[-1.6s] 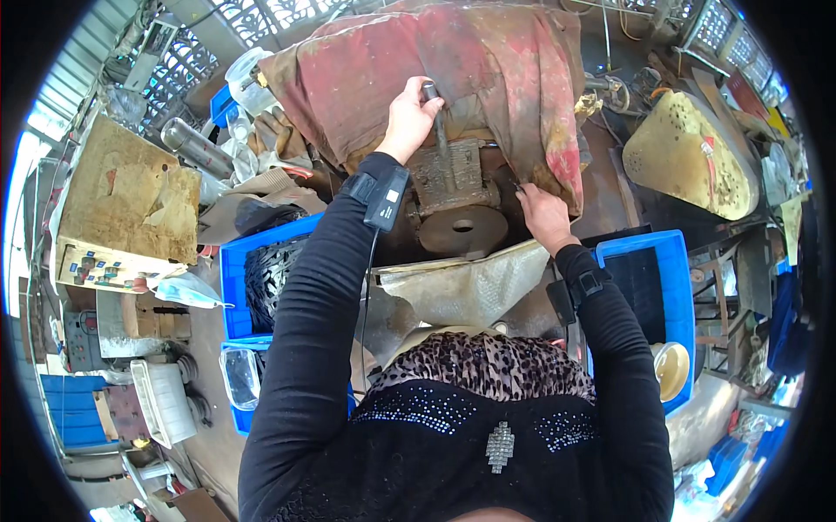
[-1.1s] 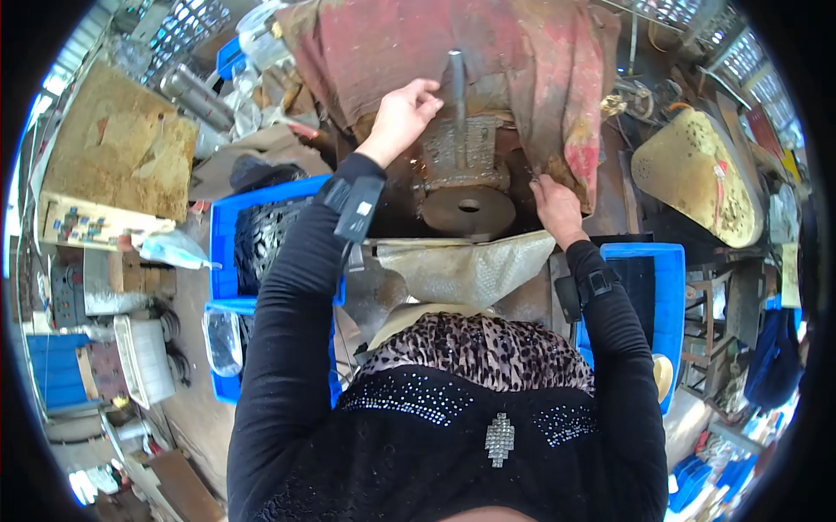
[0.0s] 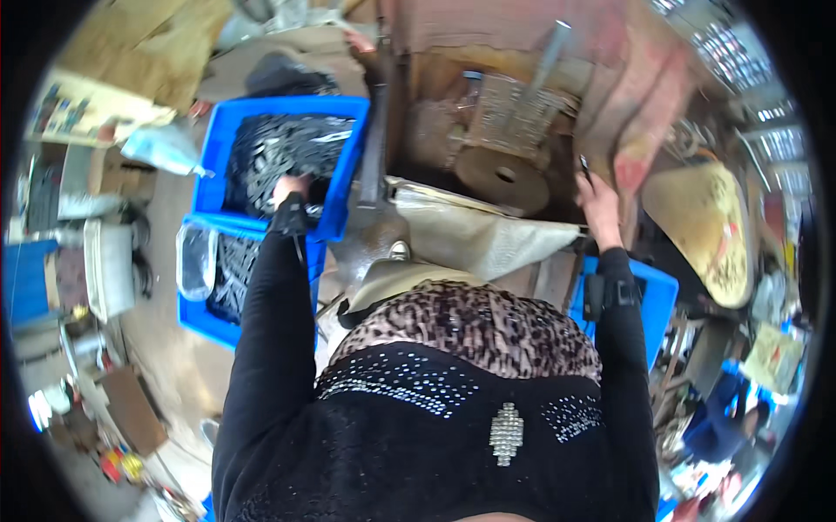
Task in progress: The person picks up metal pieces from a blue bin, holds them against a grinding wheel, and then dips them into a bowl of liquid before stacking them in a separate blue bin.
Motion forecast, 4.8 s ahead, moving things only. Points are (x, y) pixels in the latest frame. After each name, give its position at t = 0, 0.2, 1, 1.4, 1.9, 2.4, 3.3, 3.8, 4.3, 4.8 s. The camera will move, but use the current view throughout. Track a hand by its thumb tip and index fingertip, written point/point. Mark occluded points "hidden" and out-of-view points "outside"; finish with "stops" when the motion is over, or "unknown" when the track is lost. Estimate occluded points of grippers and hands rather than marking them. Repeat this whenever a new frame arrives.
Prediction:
narrow stack of dark metal blades: (585, 168) (591, 167) (602, 164) (604, 164) (611, 169) (582, 166) (590, 165) stops
bunch of flat gray metal blades: hidden hidden hidden hidden (273, 261) (223, 190) (442, 118) (438, 122) (451, 125) (447, 127)
left hand: (310, 179)/(298, 185) (308, 196)/(306, 190) (244, 218)/(242, 204) (263, 267)/(263, 262) (280, 264)/(274, 258) (250, 195)/(251, 199) (435, 134)/(444, 133) (434, 138)/(442, 135) (444, 141)/(447, 136) (448, 148)/(445, 142)
right hand: (580, 179)/(578, 179) (582, 177)/(576, 179) (594, 174)/(588, 171) (598, 173)/(593, 173) (604, 176)/(600, 177) (580, 175)/(579, 177) (580, 172)/(575, 170) stops

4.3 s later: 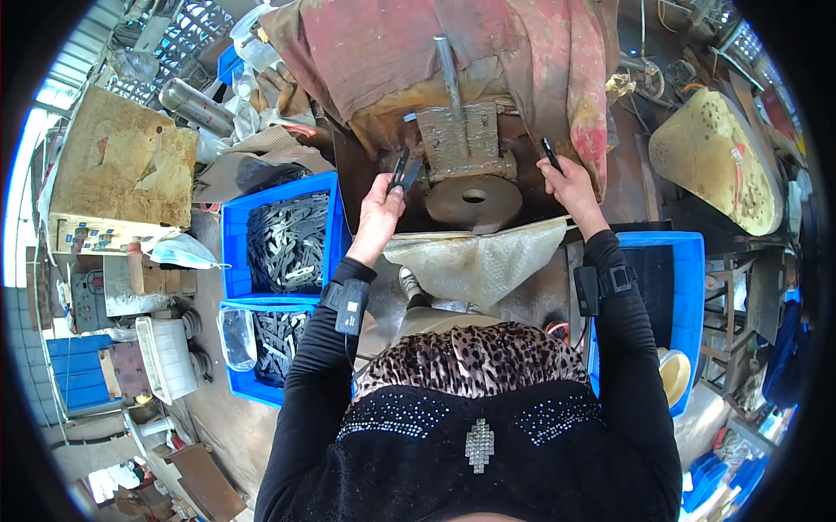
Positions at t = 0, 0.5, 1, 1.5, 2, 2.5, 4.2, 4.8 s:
narrow stack of dark metal blades: (550, 155) (551, 154) (552, 154) (547, 124) (446, 39) (436, 32) (430, 33) (429, 32)
bunch of flat gray metal blades: (402, 171) (398, 175) (395, 174) (388, 163) (383, 166) (381, 162) stops
left hand: (401, 188)/(402, 182) (405, 192)/(402, 189) (401, 190)/(404, 191) (387, 180)/(395, 199) (383, 186)/(394, 190) (375, 185)/(375, 164) (377, 189)/(389, 179) (377, 191)/(388, 180)

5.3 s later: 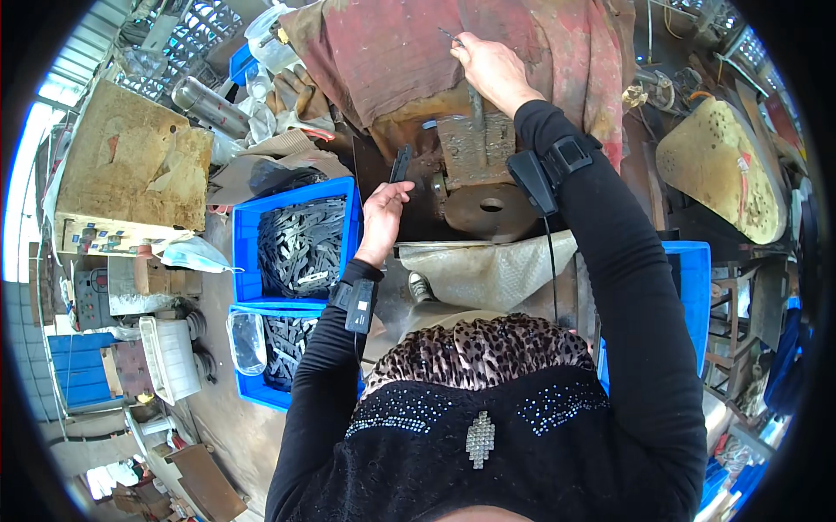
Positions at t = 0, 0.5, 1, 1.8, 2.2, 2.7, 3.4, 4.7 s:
rusty hinged clamp with lever handle: (477, 138) (492, 180) (476, 142) (479, 144) (503, 203) (507, 217) stops
narrow stack of dark metal blades: (452, 38) (489, 202) (449, 39) (460, 36) (491, 272) (515, 279) (515, 160) (543, 250)
bunch of flat gray metal blades: (400, 167) (412, 138) (405, 168) (401, 164) (427, 149) (435, 172) (479, 171) (460, 177)
left hand: (398, 196)/(410, 187) (402, 168)/(416, 156) (399, 204)/(410, 186) (397, 197)/(409, 182) (426, 175)/(425, 167) (436, 193)/(428, 194) (475, 195)/(476, 189) (443, 184)/(451, 177)
right hand: (453, 50)/(462, 47) (492, 201)/(496, 188) (450, 48)/(461, 49) (449, 59)/(463, 58) (503, 273)/(506, 261) (502, 294)/(501, 284) (508, 143)/(502, 153) (528, 257)/(531, 251)

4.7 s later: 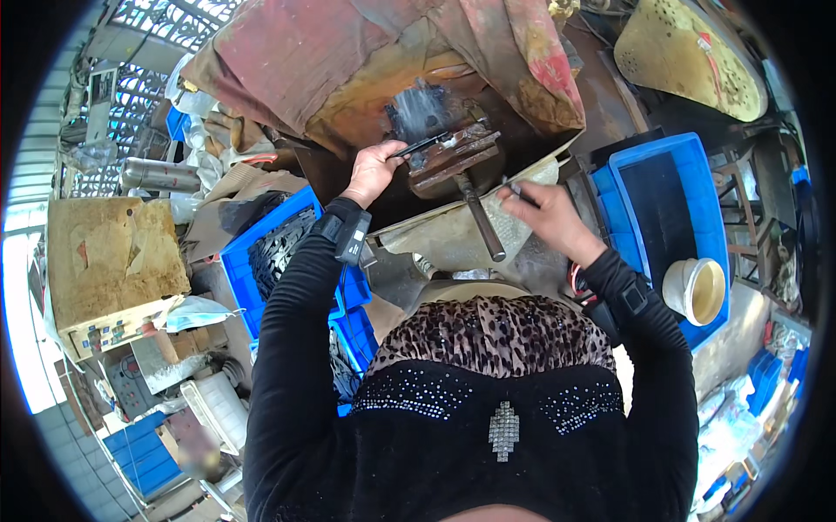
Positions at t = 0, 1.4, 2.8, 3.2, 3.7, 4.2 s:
rusty hinged clamp with lever handle: (457, 167) (414, 105) stops
narrow stack of dark metal blades: (519, 192) (360, 20) (477, 129) (485, 108) (479, 133) (479, 134)
bunch of flat gray metal blades: (415, 146) (372, 163) stops
left hand: (401, 159)/(406, 149) (371, 178)/(365, 173) stops
right hand: (505, 204)/(507, 196) (357, 31)/(368, 19) (481, 137)/(486, 133) (486, 124)/(491, 128) (490, 141)/(493, 139) (489, 141)/(493, 139)

